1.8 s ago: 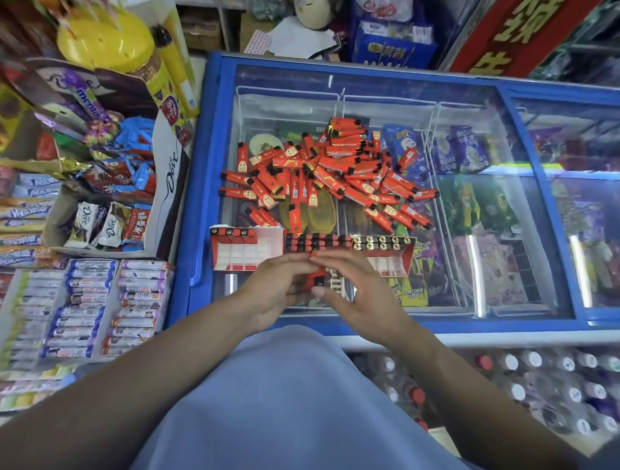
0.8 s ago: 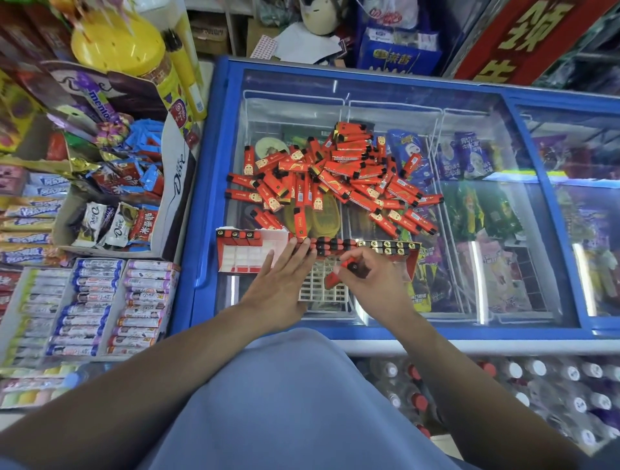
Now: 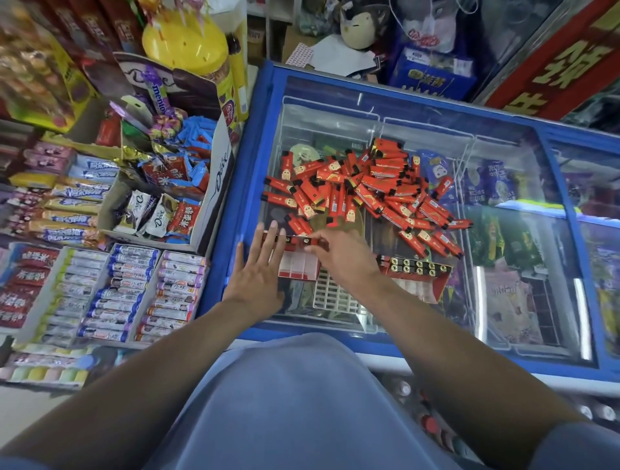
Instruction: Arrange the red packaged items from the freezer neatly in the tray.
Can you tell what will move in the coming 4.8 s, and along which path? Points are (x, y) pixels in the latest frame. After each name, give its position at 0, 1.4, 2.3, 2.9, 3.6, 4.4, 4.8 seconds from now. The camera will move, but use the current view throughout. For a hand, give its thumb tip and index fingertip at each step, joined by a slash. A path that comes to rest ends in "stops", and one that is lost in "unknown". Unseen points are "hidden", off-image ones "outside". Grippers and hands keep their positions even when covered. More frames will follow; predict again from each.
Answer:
red lighter with black cap: (294, 225) (303, 223) (381, 265) hidden hidden hidden hidden
red lighter with black cap: (341, 234) (341, 234) (341, 234) (339, 235) (328, 227) (320, 241) hidden
left hand: (283, 288)/(277, 229) (288, 290)/(282, 231) (294, 291)/(296, 231) (294, 297)/(297, 232) (289, 300)/(291, 234) stops
right hand: (305, 247)/(311, 236) (313, 228)/(315, 228) (374, 272)/(375, 266) (345, 235)/(343, 229) (328, 228)/(327, 211) (318, 246)/(320, 235) (315, 237)/(317, 236)

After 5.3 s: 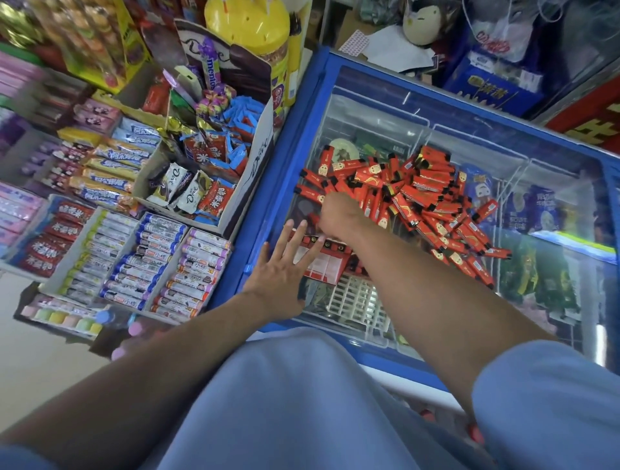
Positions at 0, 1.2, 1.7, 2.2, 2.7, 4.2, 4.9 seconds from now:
red lighter with black cap: (316, 220) (410, 284) hidden hidden hidden hidden hidden
red lighter with black cap: (440, 257) (440, 257) (442, 261) (439, 246) (358, 278) hidden hidden
bunch of red lighters: hidden hidden hidden hidden (352, 200) (351, 194) (363, 189)
left hand: (305, 300)/(318, 234) (366, 327)/(389, 269) (382, 320)/(410, 267) (341, 298)/(360, 244) (320, 294)/(338, 238) (343, 215)/(332, 202) (362, 196)/(339, 175)
right hand: (323, 222)/(327, 220) (411, 291)/(414, 287) (455, 270)/(452, 267) (444, 256)/(452, 254) (359, 283)/(358, 267) (372, 209)/(388, 187) (366, 200)/(365, 188)

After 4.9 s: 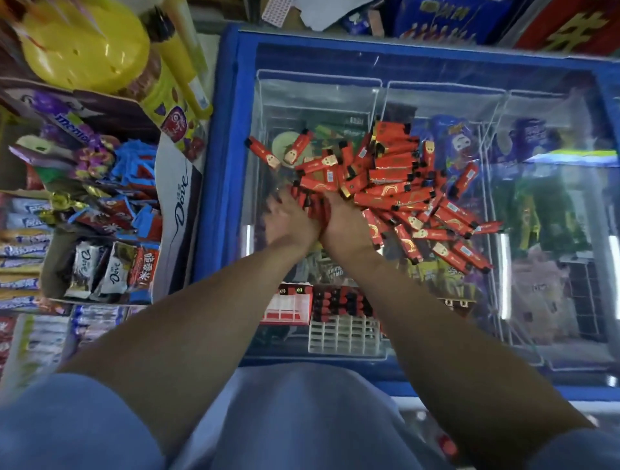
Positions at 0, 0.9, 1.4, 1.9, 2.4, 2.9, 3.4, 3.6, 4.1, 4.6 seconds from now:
bunch of red lighters: (312, 204) (304, 223) (305, 252) (275, 298) (261, 328) (260, 337) (264, 349) (261, 348) (269, 355) (274, 362)
red lighter with black cap: hidden hidden (337, 232) (384, 311) (356, 319) (347, 325) (340, 313) (335, 318) hidden hidden
red lighter with black cap: hidden (292, 267) (288, 305) (282, 336) (277, 367) (270, 379) (266, 396) (272, 391) (284, 418) (341, 370)
left hand: (316, 209)/(284, 189) (335, 217)/(317, 205) (336, 250)/(325, 230) (304, 276)/(303, 279) (287, 304)/(284, 292) (288, 324)/(278, 307) (293, 332)/(283, 329) (294, 329)/(280, 318) (299, 332)/(286, 331) (302, 346)/(290, 335)
right hand: (321, 213)/(317, 197) (317, 238)/(320, 199) (336, 256)/(340, 214) (377, 317)/(377, 277) (347, 327)/(355, 312) (351, 331)/(341, 325) (343, 323)/(339, 310) (336, 327)/(333, 315) (287, 428)/(299, 399) (344, 361)/(343, 362)

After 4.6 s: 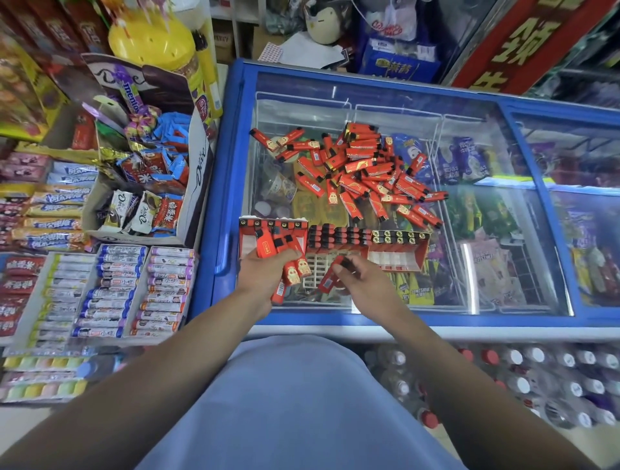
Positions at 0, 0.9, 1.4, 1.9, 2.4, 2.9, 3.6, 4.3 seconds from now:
bunch of red lighters: (282, 256) (280, 263) (290, 260) (292, 262) (294, 256) (304, 255) (300, 255) (293, 255)
red lighter with black cap: (332, 274) (346, 256) hidden hidden hidden hidden hidden hidden
red lighter with black cap: hidden (297, 264) (308, 262) (356, 265) (355, 248) hidden hidden hidden
red lighter with black cap: hidden hidden hidden hidden (305, 267) (318, 250) (369, 248) (364, 248)
red lighter with black cap: hidden hidden hidden (286, 297) (289, 290) (298, 289) (299, 288) (298, 283)
left hand: (302, 253)/(292, 249) (299, 259)/(290, 252) (311, 261)/(303, 253) (317, 264)/(307, 258) (320, 257)/(312, 252) (333, 246)/(326, 249) (322, 260)/(318, 259) (315, 251)/(316, 255)
right hand: (335, 266)/(333, 269) (352, 252)/(348, 249) (335, 240)/(340, 254) (364, 256)/(368, 252) (356, 253)/(354, 245) (315, 271)/(321, 243) (371, 248)/(371, 239) (367, 246)/(366, 240)

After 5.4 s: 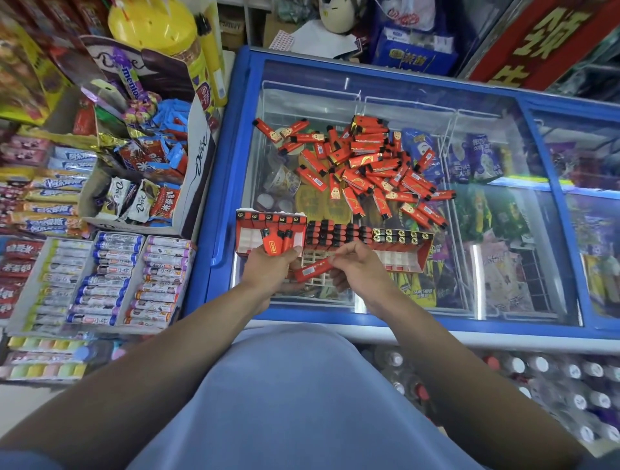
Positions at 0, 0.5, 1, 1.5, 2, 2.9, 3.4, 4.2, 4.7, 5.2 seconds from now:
bunch of red lighters: (277, 243) (270, 241) (274, 240) (291, 245) (271, 243) (286, 253) (293, 264) (278, 261) (291, 271) (265, 258)
red lighter with black cap: (314, 269) (323, 256) (311, 247) hidden hidden hidden hidden hidden hidden hidden
red lighter with black cap: hidden hidden (284, 239) (304, 243) (329, 248) hidden hidden hidden hidden hidden
red lighter with black cap: hidden hidden hidden hidden hidden (300, 276) (306, 288) (343, 255) hidden hidden
red lighter with black cap: hidden hidden hidden hidden hidden hidden hidden (283, 258) (295, 267) (288, 264)
left hand: (300, 248)/(297, 251) (293, 245)/(289, 250) (296, 245)/(295, 248) (319, 254)/(317, 253) (288, 248)/(290, 249) (308, 261)/(307, 270) (308, 277)/(309, 283) (295, 262)/(296, 269) (302, 282)/(312, 277) (276, 274)/(289, 270)
right hand: (332, 260)/(335, 257) (327, 251)/(323, 248) (308, 247)/(310, 251) (314, 242)/(316, 238) (331, 254)/(330, 245) (319, 266)/(314, 254) (317, 287)/(313, 271) (342, 256)/(343, 245) (300, 262)/(295, 251) (284, 277)/(287, 255)

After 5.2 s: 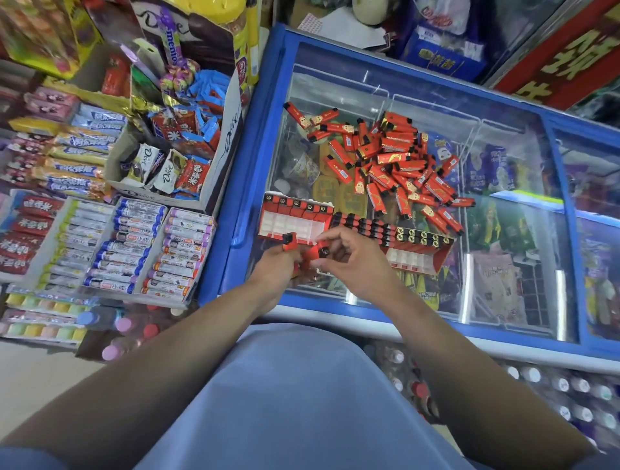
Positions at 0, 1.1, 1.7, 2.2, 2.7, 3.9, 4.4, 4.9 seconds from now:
bunch of red lighters: (290, 243) (249, 226) hidden hidden hidden hidden hidden hidden
red lighter with black cap: (316, 252) (271, 207) (268, 202) hidden hidden hidden hidden hidden
red lighter with black cap: (290, 243) (249, 226) (290, 219) (283, 207) hidden hidden hidden hidden
bunch of red lighters: hidden hidden (396, 141) (396, 141) (396, 141) (412, 150) (403, 143) (392, 133)
left hand: (299, 260)/(313, 258) (254, 236)/(260, 232) (264, 231)/(264, 216) (269, 257)/(267, 202) (341, 185)/(338, 145) (399, 181)/(413, 132) (396, 151)/(398, 114) (411, 156)/(392, 133)
right hand: (311, 264)/(315, 243) (273, 211)/(277, 205) (289, 211)/(289, 201) (289, 208)/(287, 201) (362, 192)/(360, 181) (424, 180)/(428, 166) (419, 177)/(421, 166) (411, 129)/(411, 130)

